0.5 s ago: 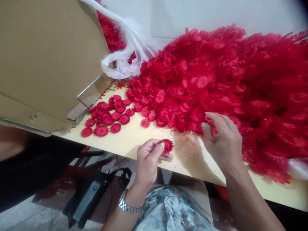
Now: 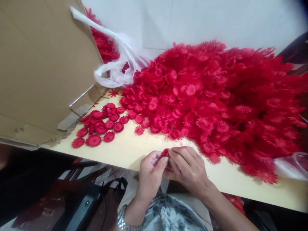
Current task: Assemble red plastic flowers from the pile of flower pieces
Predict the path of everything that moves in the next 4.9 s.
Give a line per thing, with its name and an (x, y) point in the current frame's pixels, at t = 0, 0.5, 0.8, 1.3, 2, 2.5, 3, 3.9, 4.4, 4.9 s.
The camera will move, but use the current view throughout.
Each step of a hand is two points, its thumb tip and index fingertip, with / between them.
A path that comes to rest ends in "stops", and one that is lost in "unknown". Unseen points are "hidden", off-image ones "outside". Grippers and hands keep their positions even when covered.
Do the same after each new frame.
left hand: (168, 156)/(169, 159) (163, 152)/(163, 155) (165, 156)/(170, 158) (166, 157)/(167, 161) (167, 159)/(170, 159) (166, 157)/(165, 161) (165, 156)/(170, 157) (164, 153)/(165, 157) (168, 160)/(171, 159) (159, 156)/(164, 153)
right hand: (172, 158)/(168, 155) (184, 132)/(182, 123) (165, 159)/(167, 160) (178, 151)/(171, 149) (168, 156)/(168, 160) (181, 147)/(174, 145) (165, 158)/(167, 158) (184, 130)/(181, 120) (171, 157)/(167, 158) (162, 156)/(163, 156)

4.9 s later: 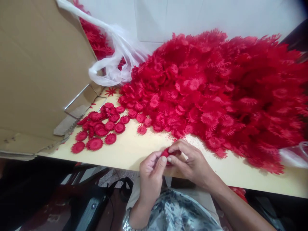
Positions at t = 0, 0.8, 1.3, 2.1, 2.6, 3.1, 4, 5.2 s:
stack of red plastic flower pieces: (167, 154) (177, 156) (178, 155) (172, 154) (173, 151) (178, 154) (173, 155) hidden
left hand: (166, 156)/(170, 153) (180, 158)/(182, 156) (176, 157)/(182, 156) (179, 149)/(168, 151) (183, 150)/(172, 143) (169, 145)/(180, 142) (166, 149)/(178, 149) (144, 137)/(152, 115)
right hand: (169, 156)/(170, 155) (179, 154)/(178, 156) (175, 156)/(175, 157) (266, 146)/(260, 134) (293, 150)/(286, 155) (257, 172)/(246, 160) (176, 180)/(170, 160) (164, 135)/(158, 110)

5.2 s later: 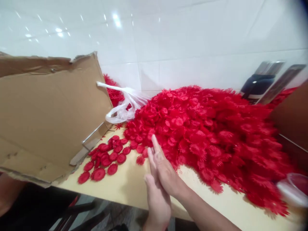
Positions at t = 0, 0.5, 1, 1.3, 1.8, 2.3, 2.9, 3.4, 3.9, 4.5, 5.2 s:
stack of red plastic flower pieces: hidden hidden hidden (170, 177) (165, 182) (167, 186) (167, 192) (167, 196) (168, 193) (165, 194) (161, 194)
left hand: (138, 165)/(147, 148) (135, 164)/(143, 146) (144, 163)/(147, 148) (161, 166)/(169, 161) (161, 172)/(166, 162) (171, 184)/(170, 176) (169, 184)/(169, 194) (165, 187)/(171, 197) (166, 189)/(168, 185) (168, 192)/(169, 183) (161, 192)/(165, 189)
right hand: (151, 164)/(150, 144) (140, 173)/(147, 148) (139, 173)/(148, 146) (175, 146)/(163, 140) (168, 182)/(167, 179) (173, 182)/(170, 179) (170, 194)/(172, 194) (170, 191)/(169, 192) (172, 186)/(168, 189) (169, 192)/(167, 196) (175, 177)/(174, 179)

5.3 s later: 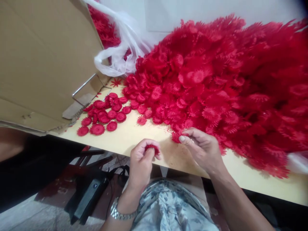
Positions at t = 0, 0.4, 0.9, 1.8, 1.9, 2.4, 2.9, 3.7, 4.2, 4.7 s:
stack of red plastic flower pieces: (152, 150) (158, 151) (157, 144) (162, 144) (164, 145) (169, 145) (162, 147) (162, 151) (161, 152) (166, 155)
red plastic flower piece: (177, 137) (178, 139) (183, 144) (178, 136) (178, 136) (178, 136) (178, 136) hidden hidden hidden
left hand: (158, 149)/(163, 148) (168, 149)/(168, 144) (159, 139)/(159, 143) (166, 137)/(165, 139) (168, 137)/(166, 142) (168, 141)/(174, 144) (165, 143)/(166, 141) (166, 146)/(164, 156) (165, 146)/(166, 150) (165, 141)/(163, 157)
right hand: (177, 138)/(176, 141) (174, 142)/(182, 149) (182, 140)/(183, 148) (184, 135)/(179, 128) (181, 139)/(175, 135) (171, 145)/(169, 147) (190, 129)/(189, 133) (170, 150)/(169, 151) (171, 150)/(169, 149) (179, 149)/(175, 150)

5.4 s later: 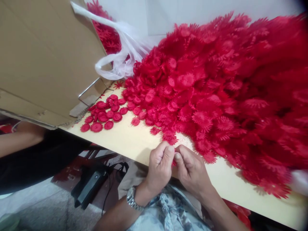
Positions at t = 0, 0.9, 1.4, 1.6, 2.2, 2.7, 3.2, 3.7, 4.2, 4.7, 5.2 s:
stack of red plastic flower pieces: (174, 159) (169, 156) hidden hidden hidden hidden (146, 152) (140, 154) (147, 150) (144, 154) (145, 160)
left hand: (172, 145)/(168, 161) (166, 146)/(169, 152) (140, 145)/(157, 135) (119, 135)/(140, 119) (129, 127)/(147, 113) (127, 128)/(144, 112) (141, 128)/(151, 127) (130, 127)/(148, 121) (149, 149)/(150, 148) (146, 148)/(143, 157) (142, 152)/(145, 164)
right hand: (178, 154)/(181, 168) (180, 152)/(176, 157) (142, 143)/(145, 125) (119, 161)/(134, 126) (133, 136)/(145, 112) (125, 148)/(137, 115) (155, 132)/(148, 122) (139, 156)/(143, 148) (154, 147)/(157, 154) (148, 156)/(151, 154) (149, 157)/(149, 164)

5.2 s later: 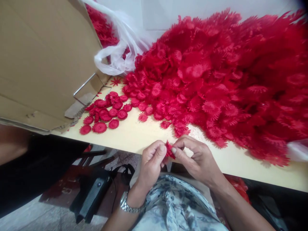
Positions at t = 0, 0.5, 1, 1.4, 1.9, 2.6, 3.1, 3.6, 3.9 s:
stack of red plastic flower pieces: (169, 151) (170, 152) (160, 153) (167, 154) (168, 155) (167, 153) (170, 150) (170, 148) (170, 147)
left hand: (164, 144)/(168, 156) (170, 152)/(171, 157) (162, 152)/(163, 156) (165, 151)/(168, 159) (165, 153)/(163, 158) (165, 148)/(165, 150) (170, 151)/(169, 155) (164, 149)/(164, 154) (163, 148)/(163, 150)
right hand: (173, 148)/(174, 155) (174, 150)/(178, 160) (180, 146)/(182, 152) (171, 151)/(172, 159) (175, 150)/(177, 158) (171, 148)/(170, 153) (171, 150)/(171, 155) (177, 144)/(175, 148) (177, 143)/(175, 148)

